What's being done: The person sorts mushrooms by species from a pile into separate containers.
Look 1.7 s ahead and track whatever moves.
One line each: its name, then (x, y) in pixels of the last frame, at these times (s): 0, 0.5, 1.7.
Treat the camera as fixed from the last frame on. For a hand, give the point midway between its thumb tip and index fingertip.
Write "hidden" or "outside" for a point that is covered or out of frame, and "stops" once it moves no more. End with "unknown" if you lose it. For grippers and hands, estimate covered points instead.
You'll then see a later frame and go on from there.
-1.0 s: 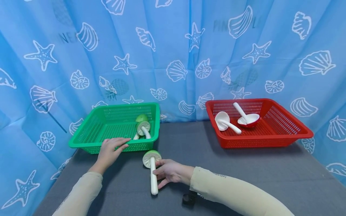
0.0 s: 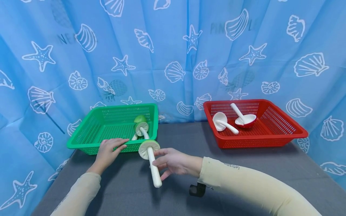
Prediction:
green-capped toy mushroom with white stem: (152, 161) (148, 146) (136, 120)
right hand: (155, 160) (152, 145) (138, 119)

